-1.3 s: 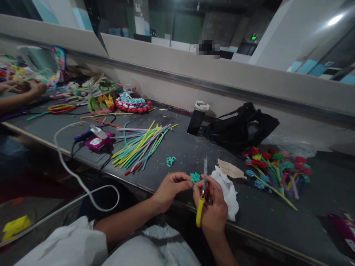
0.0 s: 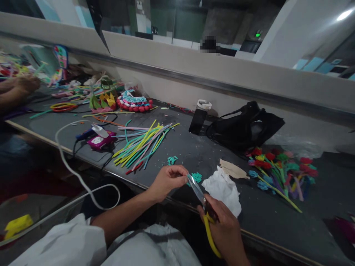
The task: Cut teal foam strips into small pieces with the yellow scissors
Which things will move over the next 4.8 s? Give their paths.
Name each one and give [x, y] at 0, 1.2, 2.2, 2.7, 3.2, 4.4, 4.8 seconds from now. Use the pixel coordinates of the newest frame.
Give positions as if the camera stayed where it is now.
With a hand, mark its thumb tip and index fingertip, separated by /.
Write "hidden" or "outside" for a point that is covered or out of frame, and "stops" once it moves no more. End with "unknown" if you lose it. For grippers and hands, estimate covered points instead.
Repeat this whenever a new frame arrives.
yellow and red handled scissors: [205, 205] [207, 192] [207, 197] [197, 198] [203, 200] [214, 199] [212, 190]
short teal strip: [188, 180] [191, 186] [195, 188] [192, 182] [188, 177] [190, 182] [192, 185]
left hand: [190, 181]/[187, 180] [191, 188]/[190, 187] [197, 187]/[195, 187] [197, 188]/[194, 187] [188, 178]/[185, 178] [192, 182]/[188, 182] [194, 187]/[192, 187]
right hand: [203, 209]/[202, 197] [196, 190]/[196, 178] [201, 189]/[206, 181] [203, 197]/[198, 182] [200, 201]/[202, 191] [202, 196]/[202, 188] [196, 187]/[202, 177]

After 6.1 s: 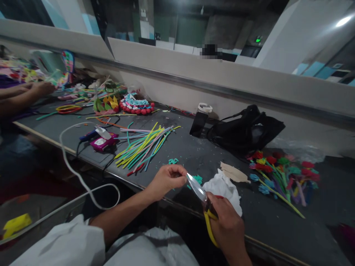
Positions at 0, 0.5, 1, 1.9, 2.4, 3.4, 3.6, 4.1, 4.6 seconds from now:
yellow and red handled scissors: [205, 204] [208, 204] [224, 207] [220, 206] [221, 206] [215, 207] [212, 208] [210, 207] [209, 208]
short teal strip: [187, 177] [188, 178] [172, 162] hidden hidden hidden hidden hidden hidden
short teal strip: hidden hidden hidden hidden [195, 179] [200, 170] [201, 171] [199, 174] [200, 175]
left hand: [188, 180]/[185, 179] [188, 180]/[185, 179] [171, 166]/[171, 167] [191, 181]/[191, 181] [190, 182]/[194, 181] [200, 173]/[198, 173] [202, 176]/[199, 175] [203, 178]/[199, 177] [202, 179]/[199, 178]
right hand: [215, 210]/[206, 194] [211, 206]/[208, 195] [211, 204]/[214, 200] [210, 205]/[212, 197] [211, 204]/[212, 197] [211, 203]/[214, 194] [208, 205]/[211, 194] [207, 206]/[208, 196] [207, 207]/[208, 196]

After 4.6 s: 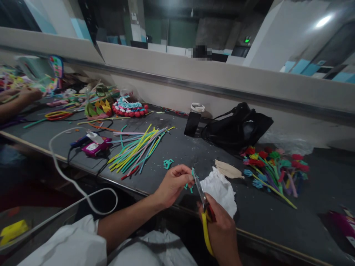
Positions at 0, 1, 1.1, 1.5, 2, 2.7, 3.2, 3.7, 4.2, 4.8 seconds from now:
yellow and red handled scissors: [204, 206] [209, 192] [210, 193] [210, 192] [209, 193] [199, 203] [200, 202] [204, 203] [208, 192] [212, 196]
short teal strip: [193, 174] [191, 187] [192, 187] [193, 188] [193, 186] [186, 172] [186, 173] [187, 175] [192, 186] [194, 188]
left hand: [194, 178]/[192, 177] [191, 191]/[192, 191] [192, 192]/[193, 191] [193, 191]/[192, 190] [196, 187]/[194, 186] [187, 176]/[186, 177] [187, 177]/[185, 177] [188, 178]/[187, 177] [193, 190]/[192, 189] [194, 190]/[192, 189]
right hand: [202, 206]/[203, 195] [193, 190]/[200, 179] [195, 190]/[200, 179] [195, 189]/[201, 179] [196, 188]/[201, 179] [200, 204]/[200, 192] [201, 204]/[201, 192] [195, 201]/[197, 194] [194, 189]/[200, 178] [198, 190]/[205, 180]

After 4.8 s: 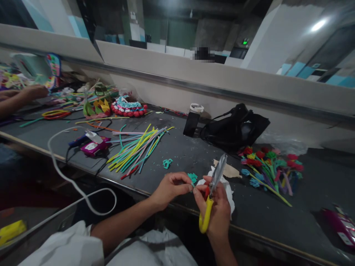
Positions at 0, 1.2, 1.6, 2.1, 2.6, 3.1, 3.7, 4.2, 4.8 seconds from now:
yellow and red handled scissors: [211, 194] [202, 206] [209, 206] [211, 194] [210, 195] [203, 205] [202, 205] [207, 196] [207, 198]
short teal strip: [194, 187] [186, 177] [187, 178] [193, 189] [191, 187] [187, 177] [187, 177] [190, 186] [193, 188]
left hand: [193, 188]/[191, 188] [188, 180]/[185, 179] [189, 181]/[186, 181] [195, 190]/[191, 190] [194, 187]/[190, 186] [189, 182]/[186, 180] [189, 182]/[185, 180] [191, 189]/[190, 188] [194, 189]/[192, 187]
right hand: [197, 189]/[204, 180] [204, 206]/[202, 195] [199, 202]/[203, 194] [197, 191]/[203, 181] [196, 191]/[200, 182] [205, 207]/[203, 195] [206, 206]/[202, 195] [195, 194]/[196, 182] [198, 191]/[202, 182]

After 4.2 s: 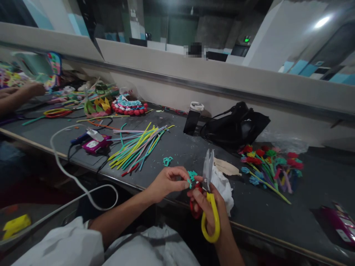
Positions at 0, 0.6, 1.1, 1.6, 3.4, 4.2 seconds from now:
yellow and red handled scissors: [206, 193] [207, 195] [208, 193] [202, 206] hidden [216, 202]
short teal strip: [190, 183] [192, 185] [191, 185] [185, 177] hidden hidden
left hand: [191, 186]/[189, 185] [193, 186]/[191, 184] [193, 186]/[190, 185] [188, 181]/[184, 180] [190, 176]/[191, 177] [191, 169]/[190, 169]
right hand: [195, 190]/[195, 179] [197, 187]/[202, 179] [196, 188]/[200, 179] [201, 206]/[200, 195] unknown

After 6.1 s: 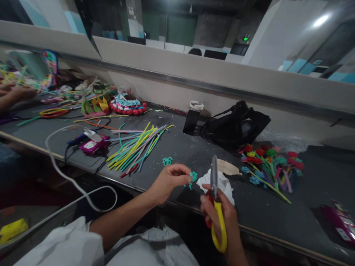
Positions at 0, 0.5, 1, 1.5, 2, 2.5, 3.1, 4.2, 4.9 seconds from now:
yellow and red handled scissors: [215, 200] [208, 188] [213, 191] [211, 193] [203, 204] [204, 207] [209, 204] [208, 196] [200, 207]
short teal strip: [192, 176] [190, 184] [194, 185] [193, 185] [187, 176] [186, 177] [187, 180] [192, 185] [185, 178]
left hand: [193, 180]/[190, 177] [191, 188]/[190, 185] [194, 186]/[192, 185] [194, 186]/[191, 186] [189, 180]/[186, 179] [189, 181]/[185, 180] [190, 184]/[186, 184] [193, 187]/[191, 186] [187, 183]/[183, 181]
right hand: [201, 196]/[203, 188] [195, 186]/[199, 176] [198, 185]/[206, 176] [198, 186]/[203, 179] [202, 206]/[202, 195] [204, 208]/[202, 196] [196, 201]/[197, 193] [198, 190]/[201, 181] [199, 207]/[198, 198]

